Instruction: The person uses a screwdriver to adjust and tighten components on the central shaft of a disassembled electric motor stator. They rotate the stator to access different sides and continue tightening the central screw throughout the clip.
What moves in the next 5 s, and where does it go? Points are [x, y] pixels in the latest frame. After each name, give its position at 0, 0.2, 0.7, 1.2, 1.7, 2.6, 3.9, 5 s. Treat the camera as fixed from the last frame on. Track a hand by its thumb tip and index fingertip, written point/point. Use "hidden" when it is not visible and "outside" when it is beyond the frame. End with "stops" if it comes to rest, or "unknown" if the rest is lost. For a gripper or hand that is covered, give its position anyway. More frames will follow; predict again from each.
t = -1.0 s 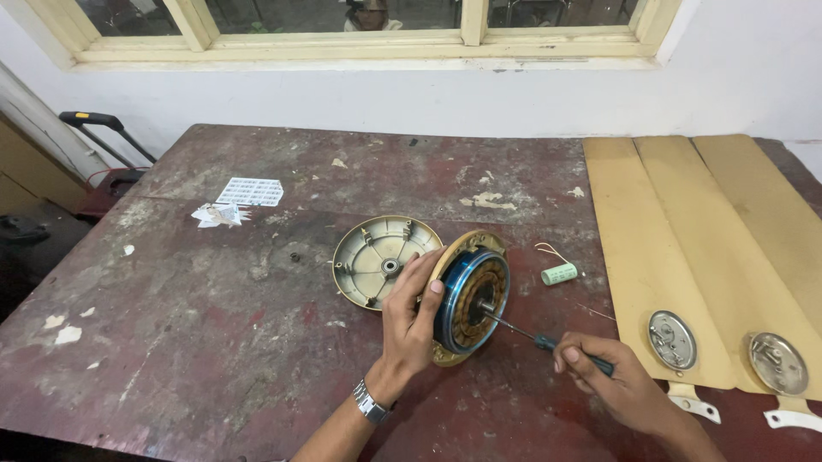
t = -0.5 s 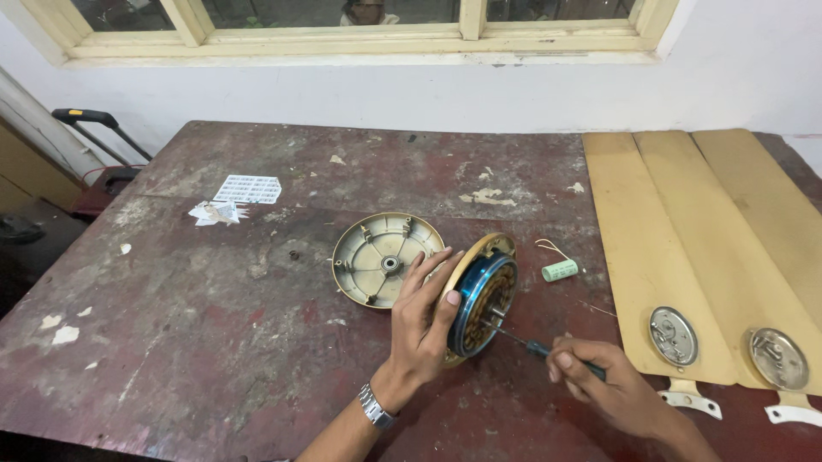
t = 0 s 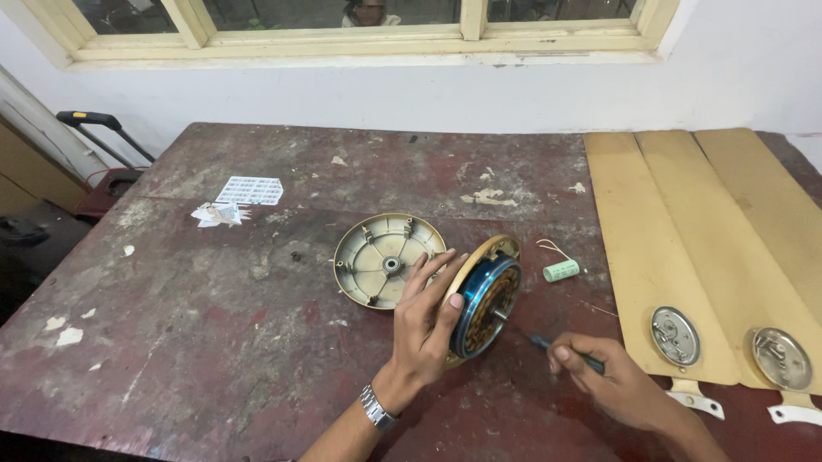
screwdriver with dark green handle: [545, 343] [556, 330] [547, 339] [552, 356] [553, 333] [550, 360] [550, 355] [571, 329]
left hand: [457, 295]/[462, 257] [461, 300]/[467, 263] [469, 309]/[476, 267] [464, 304]/[471, 267] [471, 310]/[477, 272] [471, 309]/[479, 269] [465, 298]/[470, 261] [464, 299]/[471, 263]
right hand: [560, 355]/[558, 377] [569, 346]/[562, 365] [563, 358]/[561, 379] [567, 361]/[566, 381] [569, 359]/[567, 373] [562, 367]/[557, 383] [567, 362]/[563, 381] [586, 332]/[577, 350]

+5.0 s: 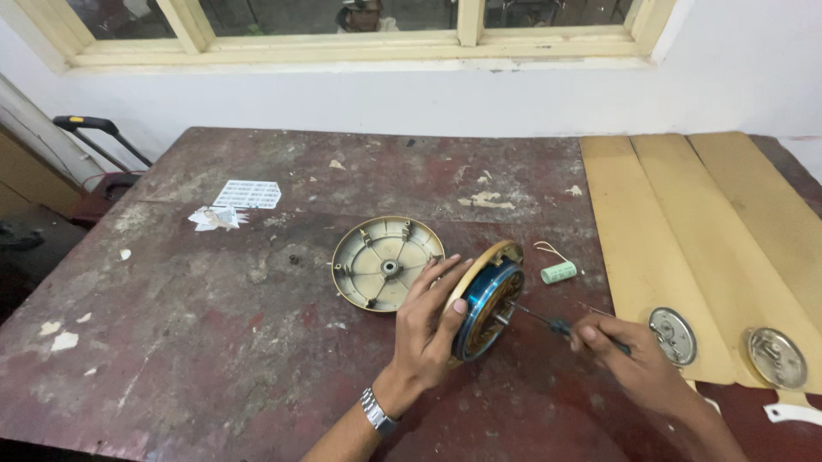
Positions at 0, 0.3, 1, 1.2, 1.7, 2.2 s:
screwdriver with dark green handle: [568, 330] [550, 345] [547, 341] [563, 332] [557, 331] [552, 341]
left hand: [461, 301]/[468, 265] [464, 300]/[469, 264] [461, 300]/[464, 264] [456, 296]/[459, 260] [449, 292]/[454, 257] [448, 290]/[450, 255]
right hand: [583, 332]/[574, 351] [571, 357]/[565, 372] [565, 354]/[562, 366] [577, 341]/[570, 358] [571, 340]/[564, 356] [560, 347]/[554, 357]

